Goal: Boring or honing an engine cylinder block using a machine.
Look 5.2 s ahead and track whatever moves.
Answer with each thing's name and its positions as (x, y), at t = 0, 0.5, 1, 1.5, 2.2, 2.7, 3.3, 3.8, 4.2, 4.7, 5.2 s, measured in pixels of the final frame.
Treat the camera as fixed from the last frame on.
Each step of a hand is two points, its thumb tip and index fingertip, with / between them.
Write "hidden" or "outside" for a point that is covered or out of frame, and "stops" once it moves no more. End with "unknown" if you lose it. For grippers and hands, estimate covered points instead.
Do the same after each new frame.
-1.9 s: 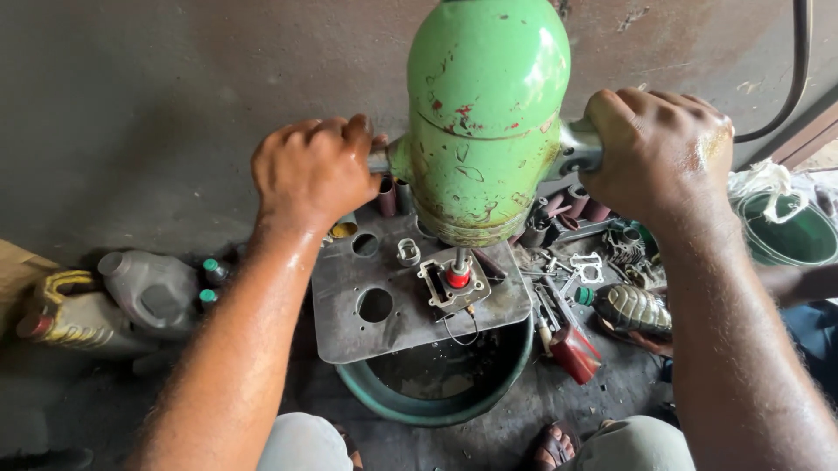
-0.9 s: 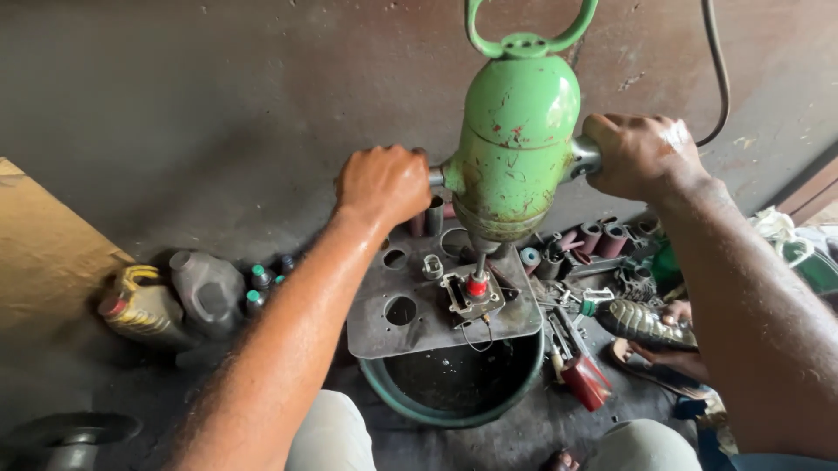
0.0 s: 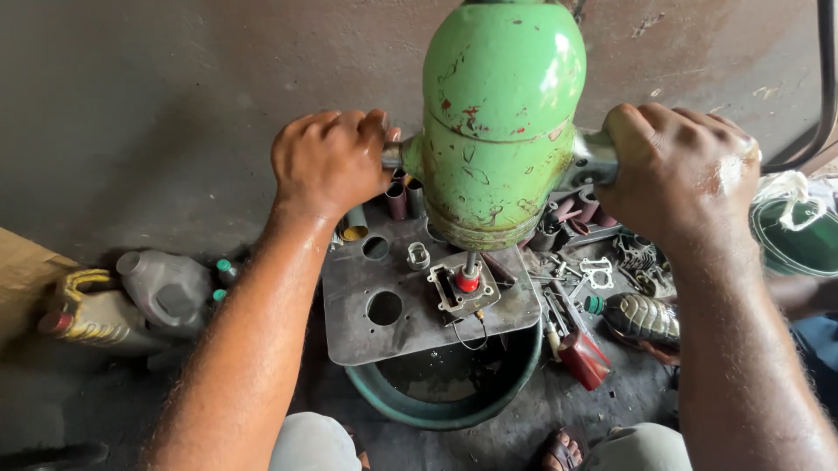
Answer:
large green two-handled drill: (498, 128) (507, 158) (508, 133) (500, 101) (505, 138) (511, 152) (504, 95) (500, 116) (515, 139) (527, 139) (517, 103)
left hand: (387, 131)/(374, 121) (383, 180)/(382, 177) (386, 180)/(387, 172) (359, 132)/(368, 116) (393, 142)/(380, 137) (393, 186)/(386, 182) (363, 130)/(361, 126) (365, 108)/(365, 96) (387, 140)/(389, 127) (410, 184)/(402, 182) (379, 143)/(380, 145)
right hand: (606, 176)/(617, 137) (611, 173)/(607, 160) (612, 153)/(608, 124) (621, 130)/(623, 97) (600, 174)/(615, 139) (600, 159)/(595, 131) (606, 124)/(604, 79) (633, 143)/(643, 131) (610, 180)/(629, 148) (611, 151)/(602, 113) (613, 131)/(604, 77)

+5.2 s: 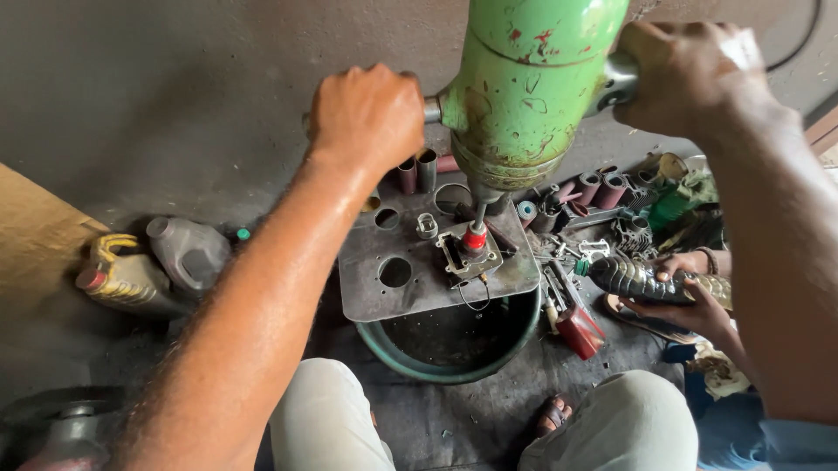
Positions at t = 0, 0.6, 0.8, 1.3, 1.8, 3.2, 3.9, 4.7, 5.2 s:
large green two-handled drill: (530, 76) (524, 88) (526, 105) (542, 128) (539, 81) (526, 120) (527, 86) (526, 103) (536, 119)
honing tool with red top: (474, 241) (477, 233) (481, 240) (487, 253) (479, 239) (479, 246) (478, 239) (481, 235) (485, 244)
left hand: (392, 114)/(392, 116) (405, 94)/(396, 81) (411, 112)/(402, 96) (417, 159)/(412, 154) (397, 106)/(394, 107) (410, 141)/(398, 135) (397, 111)/(398, 111) (416, 94)/(400, 84) (418, 155)/(407, 157)
right hand: (625, 106)/(618, 51) (650, 127)/(660, 102) (638, 141)/(650, 104) (630, 145)/(634, 115) (636, 106)/(641, 62) (617, 139)/(623, 108) (618, 107)/(616, 56) (638, 126)/(650, 110) (613, 134)/(621, 100)

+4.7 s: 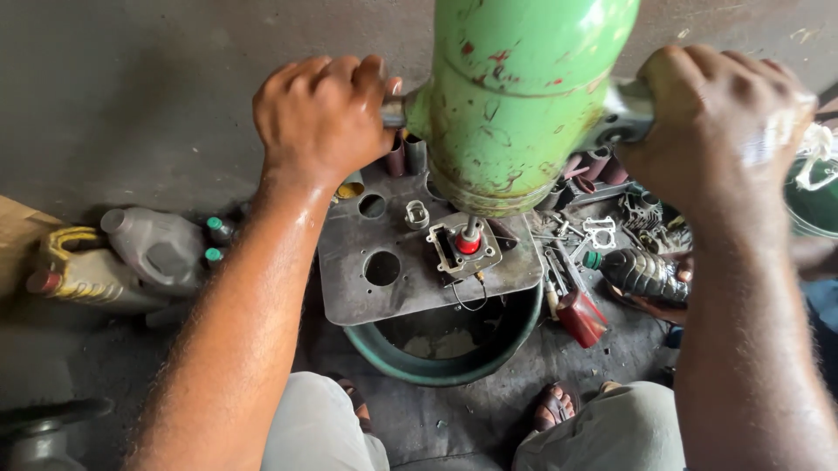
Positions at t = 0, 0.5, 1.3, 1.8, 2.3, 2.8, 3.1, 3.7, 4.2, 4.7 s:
large green two-handled drill: (519, 89) (530, 106) (527, 66) (521, 83) (533, 102) (526, 59) (522, 55) (516, 85) (525, 87) (519, 64)
honing tool with red top: (467, 242) (473, 248) (464, 235) (465, 238) (475, 238) (468, 232) (466, 226) (464, 241) (471, 230) (466, 221)
left hand: (389, 80)/(370, 68) (396, 150)/(384, 151) (367, 72)/(369, 53) (383, 71)/(369, 60) (403, 137)/(390, 127) (382, 81)/(378, 81) (364, 51)/(369, 35) (387, 68)/(372, 51) (392, 131)/(386, 121) (364, 72)/(370, 59)
right hand: (647, 114)/(663, 97) (617, 121)/(628, 83) (653, 84)/(659, 29) (655, 121)/(670, 99) (623, 117)/(631, 81) (627, 82)/(617, 16) (643, 73)/(646, 9) (655, 120)/(673, 97) (613, 97)/(624, 64) (636, 79)/(643, 22)

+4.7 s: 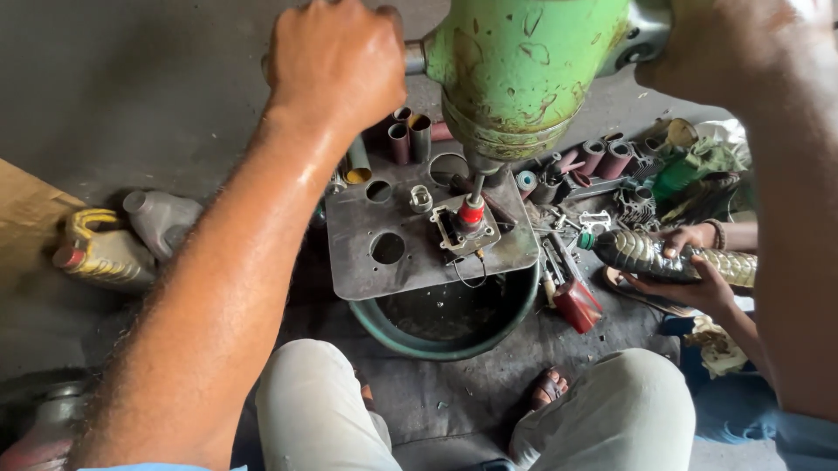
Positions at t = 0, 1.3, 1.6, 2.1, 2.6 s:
large green two-handled drill: (526, 52) (536, 91) (523, 61) stops
honing tool with red top: (470, 213) (480, 228) (473, 222) stops
left hand: (369, 59)/(374, 46) (400, 125)/(396, 118) (389, 104)/(385, 92) (373, 83)/(373, 69) (386, 92)/(373, 62)
right hand: (646, 69)/(654, 11) (622, 113)/(630, 66) (629, 83)/(629, 25) (636, 74)/(636, 11) (635, 76)/(628, 14)

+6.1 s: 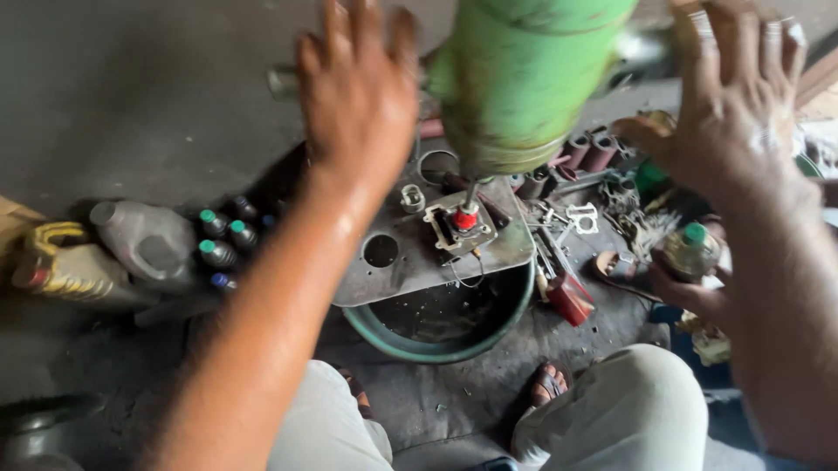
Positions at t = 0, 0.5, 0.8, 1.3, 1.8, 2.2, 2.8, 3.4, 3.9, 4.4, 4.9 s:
large green two-handled drill: (526, 68) (506, 22) stops
honing tool with red top: (465, 218) (462, 216) (461, 215) (459, 214) (376, 207) (358, 211) (348, 224) stops
blue-capped clear bottle of dark liquid: hidden hidden (485, 130) hidden hidden hidden (561, 148) (597, 246) stops
right hand: (619, 131)/(666, 12) (468, 232)/(450, 217) (469, 224)/(467, 213) (472, 204)/(461, 191) (523, 205)/(543, 186) (525, 164)/(521, 150) (540, 185)/(574, 147) (565, 263)/(574, 236) (573, 250)/(574, 235) (565, 247)/(565, 236) (566, 250)/(569, 236)

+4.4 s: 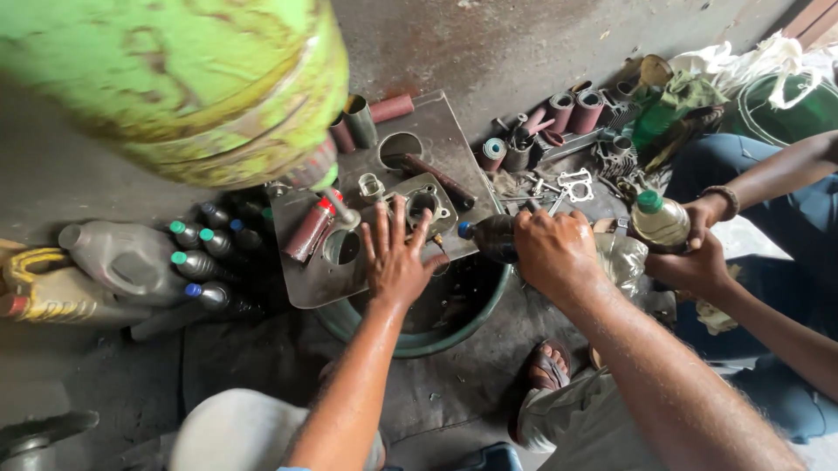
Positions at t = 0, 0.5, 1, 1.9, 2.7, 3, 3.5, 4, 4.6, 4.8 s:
small silver piston: (371, 188) (371, 188) (371, 188) (371, 188) hidden hidden (372, 203) (414, 203) (406, 203) (412, 207)
left hand: (443, 250)/(412, 206) (454, 242)/(435, 199) (437, 232)/(408, 203) (428, 229)/(405, 213) (414, 216)/(413, 214) (410, 215)/(417, 220) (371, 198)/(371, 190) (423, 218)/(418, 183) (418, 209)/(410, 190) (405, 191)/(411, 194)
right hand: (532, 245)/(532, 232) (533, 249)/(536, 232) (529, 243)/(531, 230) (528, 243)/(529, 231) (532, 245)/(531, 232) (528, 245)/(529, 229) (521, 272)/(536, 232) (525, 246)/(524, 220) stops

